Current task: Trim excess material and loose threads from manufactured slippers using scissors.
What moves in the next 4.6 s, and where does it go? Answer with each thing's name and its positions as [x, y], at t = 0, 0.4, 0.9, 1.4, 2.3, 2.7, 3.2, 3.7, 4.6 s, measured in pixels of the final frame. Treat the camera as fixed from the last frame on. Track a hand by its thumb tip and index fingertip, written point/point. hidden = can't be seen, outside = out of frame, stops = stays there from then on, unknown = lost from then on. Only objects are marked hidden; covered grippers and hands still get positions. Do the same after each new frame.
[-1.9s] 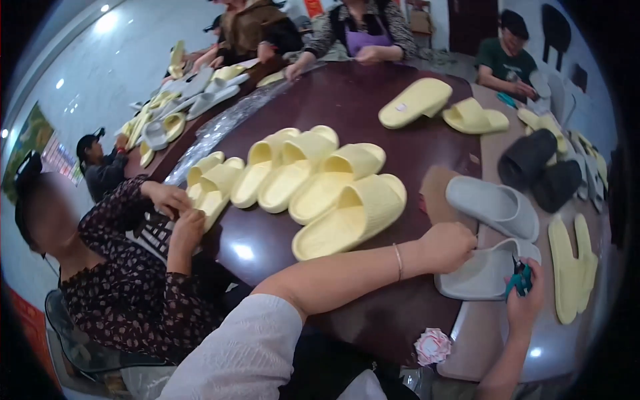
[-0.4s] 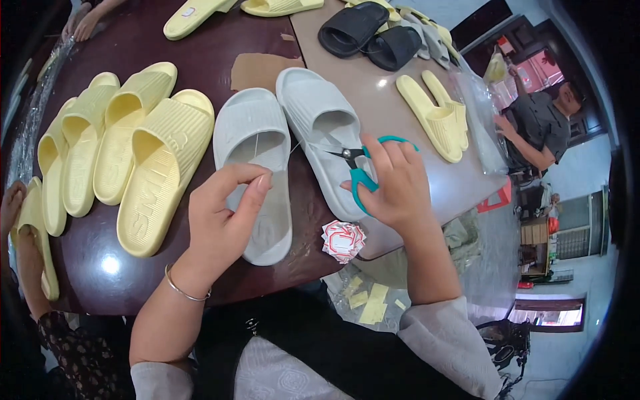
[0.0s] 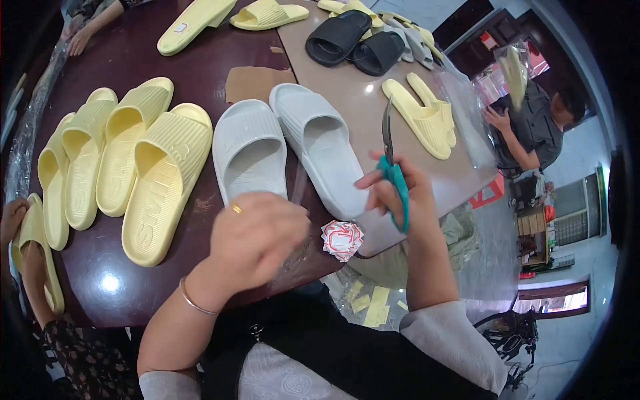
teal-handled scissors: [393, 175] [420, 216] [511, 192] [378, 129] [363, 126] [320, 133] [282, 133] [316, 134] [355, 178]
gray slipper: [250, 165] [250, 165] [250, 165] [250, 165] [204, 152] [196, 121] [161, 106] [158, 113] [158, 113]
gray slipper: [318, 148] [318, 148] [318, 148] [318, 148] [279, 155] [248, 142] [210, 130] [213, 124] [213, 124]
left hand: [285, 223]/[291, 216] [320, 283]/[336, 278] [341, 307]/[346, 298] [328, 252]/[342, 227] [255, 151]/[264, 98] [221, 134]/[231, 93] [192, 110]/[190, 80] [188, 178]/[186, 130] [298, 246]/[300, 206]
right hand: [362, 189]/[369, 154] [417, 254]/[394, 198] [525, 198]/[508, 158] [365, 122]/[372, 112] [352, 116]/[347, 109] [308, 132]/[309, 109] [277, 140]/[278, 111] [309, 141]/[312, 113] [348, 183]/[357, 156]

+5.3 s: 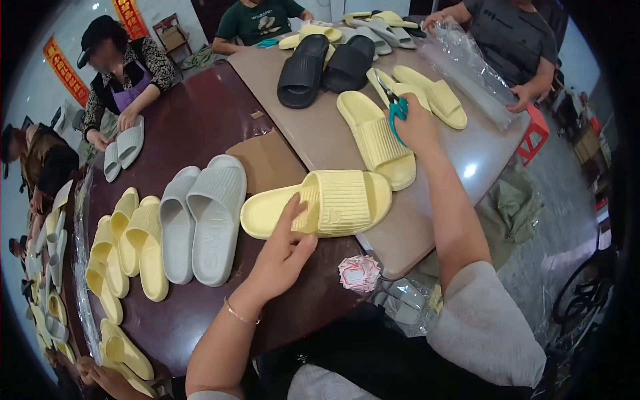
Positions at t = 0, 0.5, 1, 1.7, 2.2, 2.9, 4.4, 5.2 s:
teal-handled scissors: [395, 108] [333, 136] [346, 153] [401, 177] [400, 170] [484, 169] [395, 151] [356, 175]
yellow slipper: [318, 205] [325, 226] [311, 236] [308, 240] [302, 241] [302, 241] [340, 224] [174, 238]
yellow slipper: [375, 140] [311, 171] [298, 177] [298, 177] [298, 177] [298, 177] [284, 194] [236, 184]
left hand: [316, 240]/[306, 204] [324, 257]/[324, 239] [290, 228]/[288, 205] [273, 232]/[270, 223] [259, 225]/[258, 219] [394, 337]/[394, 331] [326, 205]/[311, 191] [171, 237]/[193, 189]
right hand: [387, 115]/[404, 102] [325, 144]/[330, 125] [343, 174]/[333, 127] [408, 192]/[392, 159] [400, 186]/[395, 152] [454, 174]/[462, 141] [378, 151]/[385, 140] [348, 181]/[359, 160]

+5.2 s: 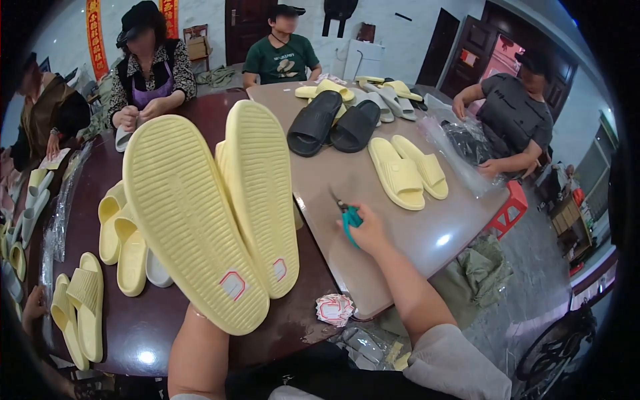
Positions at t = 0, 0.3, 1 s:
teal-handled scissors: [349, 217] [362, 201] [305, 260]
yellow slipper: [195, 224] [200, 219] [186, 272]
yellow slipper: [260, 195] [264, 186] [238, 242]
left hand: [194, 221]/[223, 187] [203, 210]/[234, 181] [209, 250]/[246, 222]
right hand: [342, 221]/[354, 205] [349, 212]/[359, 192] [320, 267]/[308, 253]

